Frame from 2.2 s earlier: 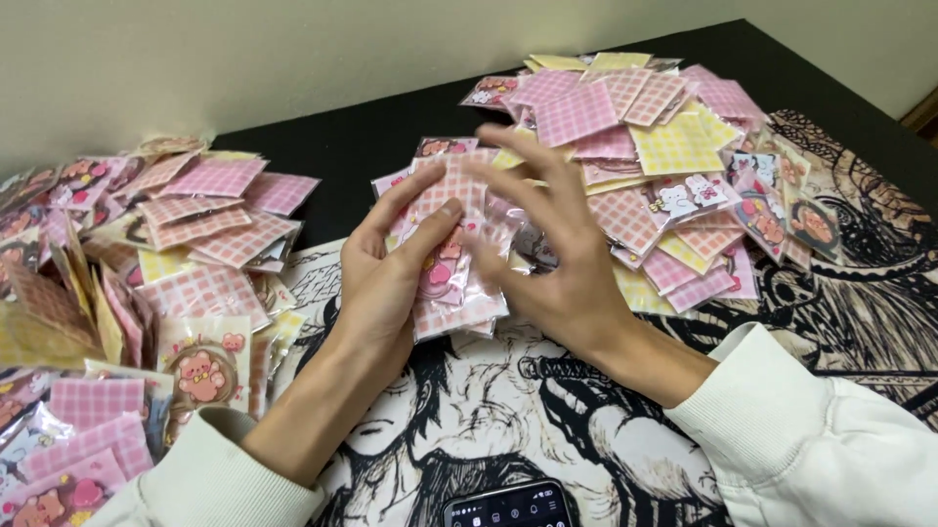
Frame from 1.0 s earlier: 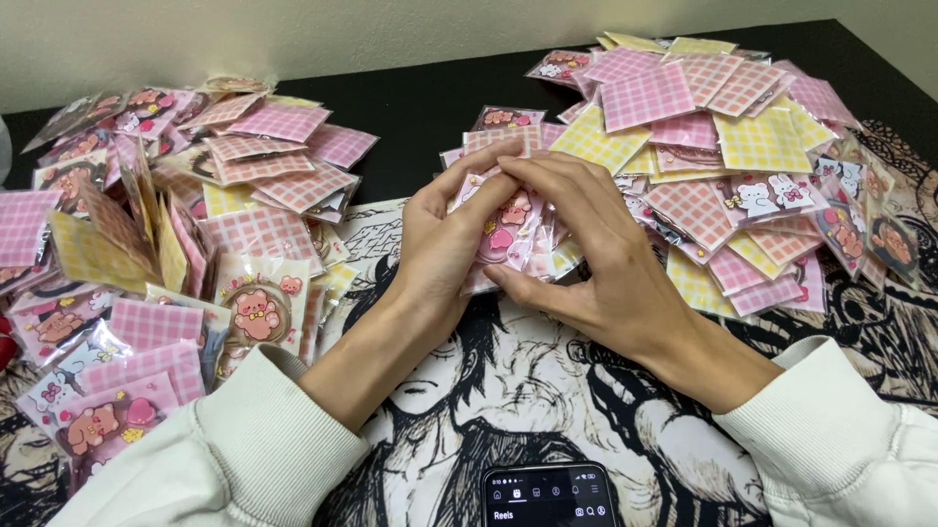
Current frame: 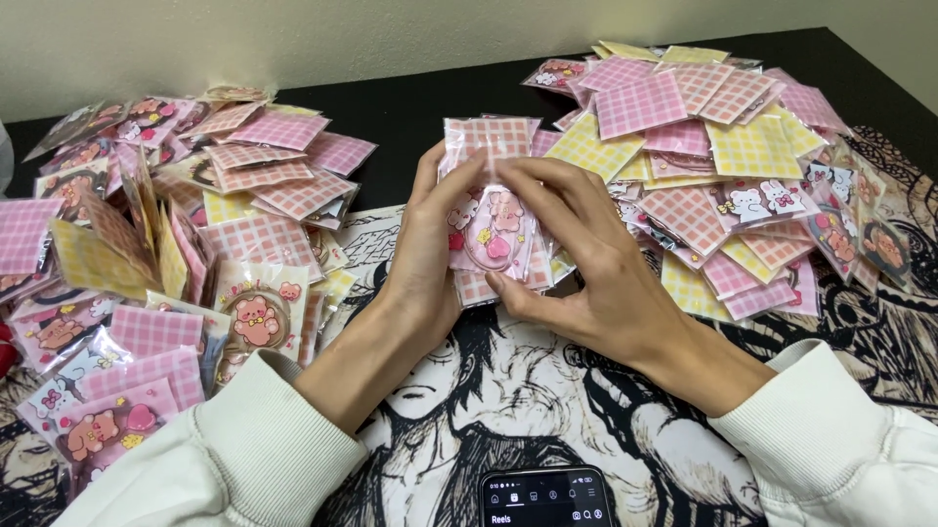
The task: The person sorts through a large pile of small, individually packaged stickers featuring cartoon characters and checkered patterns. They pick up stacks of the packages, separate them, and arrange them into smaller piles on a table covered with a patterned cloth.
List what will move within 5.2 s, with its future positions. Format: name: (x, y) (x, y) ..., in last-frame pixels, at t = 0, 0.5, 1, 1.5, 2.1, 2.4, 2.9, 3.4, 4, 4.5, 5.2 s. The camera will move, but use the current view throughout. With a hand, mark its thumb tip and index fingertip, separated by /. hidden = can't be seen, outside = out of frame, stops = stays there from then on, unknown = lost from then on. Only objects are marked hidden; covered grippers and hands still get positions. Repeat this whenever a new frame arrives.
stack of sticker packets: (495, 220) (495, 226) (498, 221) (513, 229) (512, 236) (508, 229) (501, 235) (516, 240) (528, 246) (506, 248) (518, 247)
pink cartoon sticker packet: (490, 230) (486, 243) (488, 241) (508, 232) (500, 241) (498, 229) (496, 228) (513, 222) (525, 229) (498, 230) (529, 193)
left hand: (484, 160)/(475, 136) (473, 177)/(468, 136) (462, 159)/(476, 168) (473, 159)/(506, 151) (497, 165)/(496, 173) (494, 172)/(488, 154) (507, 174)/(513, 141) (460, 136)/(539, 166) (472, 148)/(554, 188) (456, 163)/(513, 182) (532, 205)/(543, 182)
right hand: (494, 274)/(500, 165) (474, 304)/(480, 211) (484, 285)/(488, 216) (513, 261)/(500, 212) (505, 268)/(493, 220) (499, 258)/(493, 203) (471, 309)/(480, 191) (485, 314)/(505, 199) (499, 287)/(516, 205) (481, 336)/(492, 209) (534, 213)/(513, 169)

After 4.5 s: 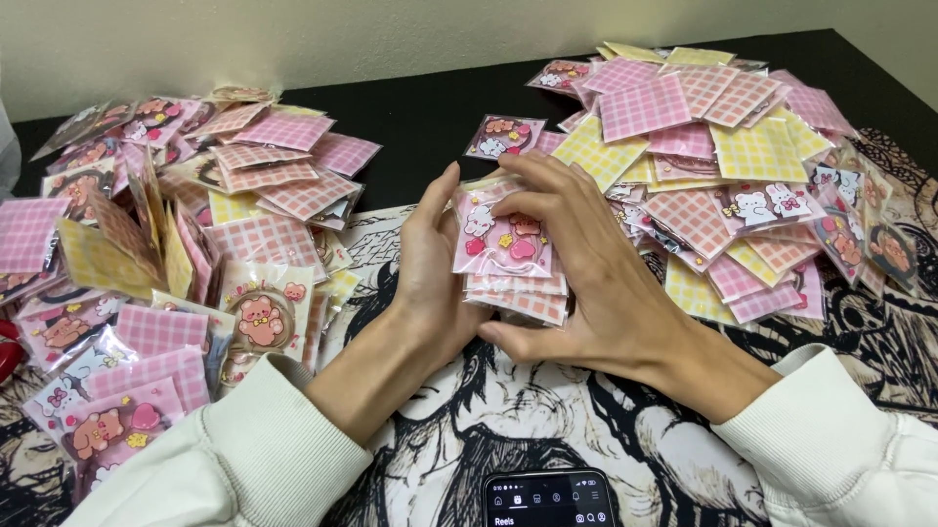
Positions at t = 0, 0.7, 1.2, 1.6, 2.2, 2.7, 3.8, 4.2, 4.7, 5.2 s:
stack of sticker packets: (510, 249) (522, 248) (524, 247) (525, 254) (524, 256) (541, 260) (516, 258) (520, 252) (523, 256) (525, 245)
pink cartoon sticker packet: (503, 231) (534, 194) (542, 184) (528, 180) (537, 175) (559, 159) (516, 97) stops
orange checkered sticker packet: hidden hidden hidden hidden hidden (542, 242) (523, 220) (533, 203) (547, 189) (585, 130)
orange checkered sticker packet: hidden hidden hidden hidden hidden hidden (525, 275) (535, 261) (534, 259) (533, 253)
left hand: (460, 164)/(518, 183) (536, 206)/(548, 183) (540, 202)/(546, 184) (544, 210)/(545, 192) (546, 205)/(547, 176) (530, 195)/(554, 193) (515, 180)/(518, 157) (511, 171)/(525, 146) (525, 185)/(528, 169) (518, 178)/(533, 184)
right hand: (485, 337)/(497, 210) (539, 215)/(518, 171) (555, 202)/(543, 170) (567, 187)/(561, 160) (598, 174)/(587, 171) (678, 147)/(646, 140) (553, 207)/(542, 181) (566, 195)/(553, 175) (605, 166)/(588, 158) (657, 151)/(632, 125)

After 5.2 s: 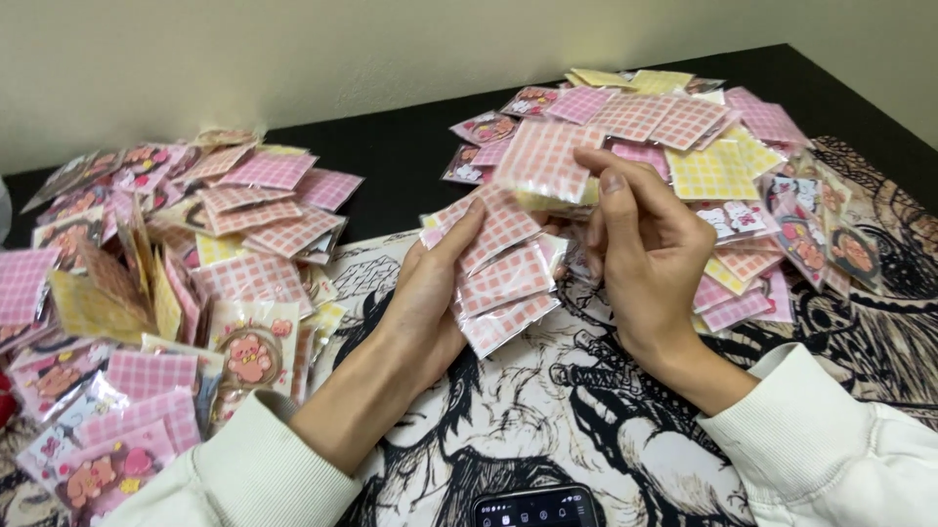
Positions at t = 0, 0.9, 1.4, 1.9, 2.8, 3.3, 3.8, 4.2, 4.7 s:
stack of sticker packets: (498, 271) (491, 283) (482, 277) (486, 282) (501, 279) (494, 283) (486, 278) (479, 277) (473, 277)
orange checkered sticker packet: (548, 160) (561, 138) stops
orange checkered sticker packet: (495, 227) (489, 242) (478, 228) (481, 213) (569, 188) hidden hidden hidden hidden
orange checkered sticker packet: (506, 278) (496, 291) (497, 290) (503, 279) (504, 273) (515, 260) (512, 242) (500, 228) (483, 225)
orange checkered sticker packet: (509, 322) (501, 335) (500, 332) (499, 331) (498, 335) (492, 332) (493, 320) (483, 309) (475, 309)
left hand: (486, 209)/(502, 213) (498, 220)/(499, 187) (491, 228)/(488, 183) (493, 219)/(474, 178) (500, 240)/(503, 190) (512, 230)/(505, 185) (492, 215)/(484, 185) (471, 208)/(472, 184) (461, 192)/(473, 191)
right hand: (609, 180)/(585, 156) (521, 235)/(503, 202) (513, 244)/(501, 200) (522, 221)/(516, 197) (599, 182)/(603, 134) (544, 208)/(532, 166) (535, 214)/(531, 211) (488, 272)/(498, 222) (471, 311)/(474, 205)

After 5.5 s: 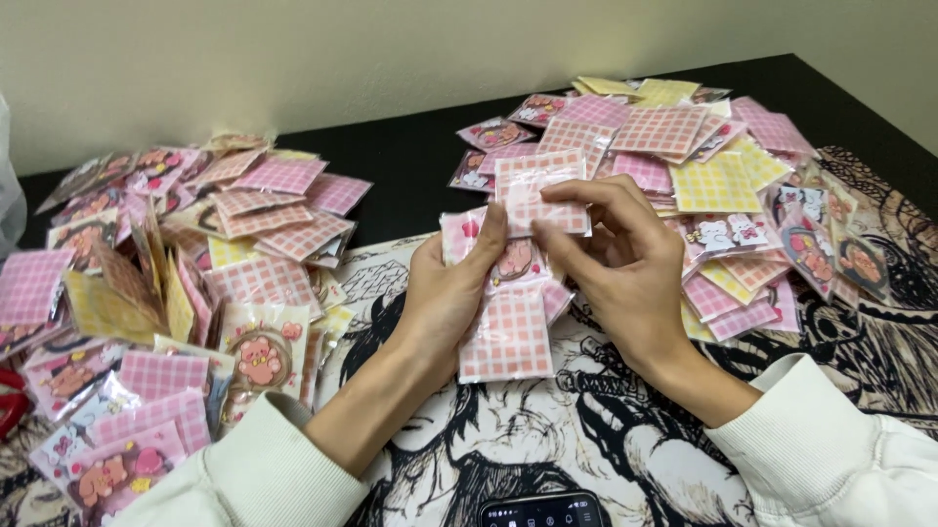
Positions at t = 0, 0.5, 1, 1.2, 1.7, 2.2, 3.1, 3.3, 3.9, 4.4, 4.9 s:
stack of sticker packets: (506, 290) (507, 292) (473, 271) (454, 259) (459, 253) (485, 272) (491, 261) (493, 264) (498, 270) (498, 259) (499, 268)
orange checkered sticker packet: (541, 193) (675, 130) (661, 135) stops
orange checkered sticker packet: (506, 337) (507, 341) (494, 315) (482, 299) (529, 232) (504, 220) (559, 160) (661, 94) (569, 189) stops
pink cartoon sticker packet: (495, 249) (494, 250) (445, 235) (433, 229) (433, 230) (441, 225) (468, 233) (468, 236) (478, 241) (500, 253) (497, 265)
pink checkered sticker packet: (555, 300) (556, 305) (524, 293) (512, 288) (484, 277) (507, 297) (508, 299) (508, 298) (513, 299) (535, 291) (533, 306)
left hand: (504, 215)/(507, 244) (514, 225)/(511, 249) (462, 200)/(470, 216) (443, 199)/(453, 216) (430, 198)/(444, 216) (462, 212)/(483, 228) (485, 212)/(499, 225) (490, 214)/(499, 233) (507, 227)/(516, 208) (442, 196)/(509, 220) (466, 203)/(495, 203)
right hand: (539, 231)/(546, 193) (595, 191)/(663, 111) (517, 259)/(523, 229) (505, 276)/(506, 245) (575, 203)/(575, 193) (552, 221)/(543, 202) (615, 189)/(590, 176) (610, 187)/(658, 111) (472, 343)/(486, 208) (479, 301)/(481, 227) (481, 325)/(481, 235)

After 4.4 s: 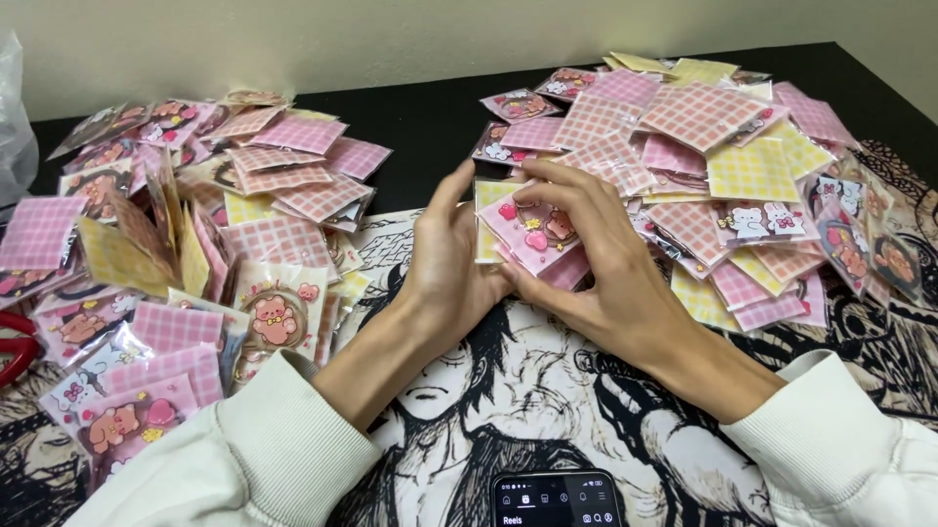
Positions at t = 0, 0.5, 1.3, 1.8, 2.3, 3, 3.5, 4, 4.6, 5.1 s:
stack of sticker packets: (528, 234) (527, 244) (533, 241) (533, 233) (537, 232) (544, 225) (537, 231) (526, 217) (520, 200) (526, 202)
pink cartoon sticker packet: (531, 228) (526, 241) (533, 239) (534, 231) (538, 229) (545, 223) (541, 231) (550, 217) (592, 179) (750, 86)
pink checkered sticker packet: (564, 269) (561, 285) hidden hidden hidden hidden hidden hidden (528, 208) (559, 200)
yellow checkered sticker packet: hidden hidden hidden hidden hidden hidden hidden (491, 197) (484, 177) (496, 199)
left hand: (473, 165)/(540, 195) (497, 175)/(526, 176) (508, 162)/(570, 191) (502, 161)/(559, 172) (510, 158)/(570, 180) (524, 163)/(586, 182) (531, 195)/(562, 195) (538, 193)/(539, 188) (523, 190)/(514, 189) (539, 193)/(525, 187)
right hand: (506, 276)/(514, 199) (505, 302)/(513, 207) (507, 287)/(518, 204) (507, 281)/(523, 206) (512, 280)/(526, 212) (520, 269)/(546, 213) (515, 275)/(537, 205) (627, 173)/(603, 192) (695, 158)/(653, 175) (672, 160)/(701, 90)

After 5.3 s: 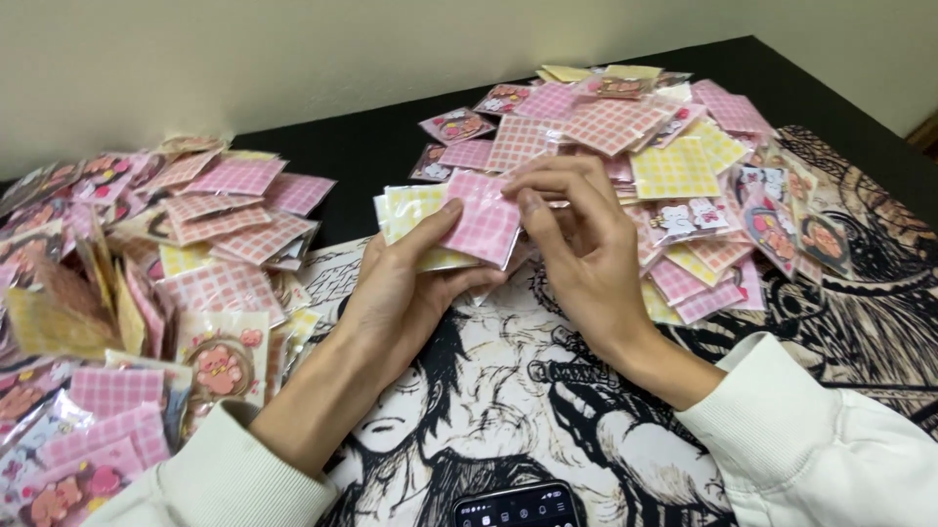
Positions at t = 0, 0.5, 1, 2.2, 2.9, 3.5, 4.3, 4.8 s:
pink checkered sticker packet: (482, 217) (488, 224) (503, 172) (612, 127) stops
yellow checkered sticker packet: (418, 220) (424, 218) (447, 224) (481, 229) (519, 131) (398, 157) stops
yellow checkered sticker packet: hidden hidden hidden (407, 216) (442, 223) (475, 211) hidden hidden
left hand: (465, 207)/(467, 206) (454, 213)/(464, 205) (413, 195)/(471, 192) (466, 204)/(477, 204) (437, 206)/(471, 196) (498, 232)/(505, 225) (473, 199)/(489, 208) (17, 57)/(53, 69)
right hand: (527, 201)/(510, 193) (535, 194)/(516, 214) (569, 177)/(540, 179) (530, 199)/(511, 220) (568, 170)/(545, 150) (523, 207)/(512, 208) (528, 209)/(512, 199) (442, 283)/(423, 264)

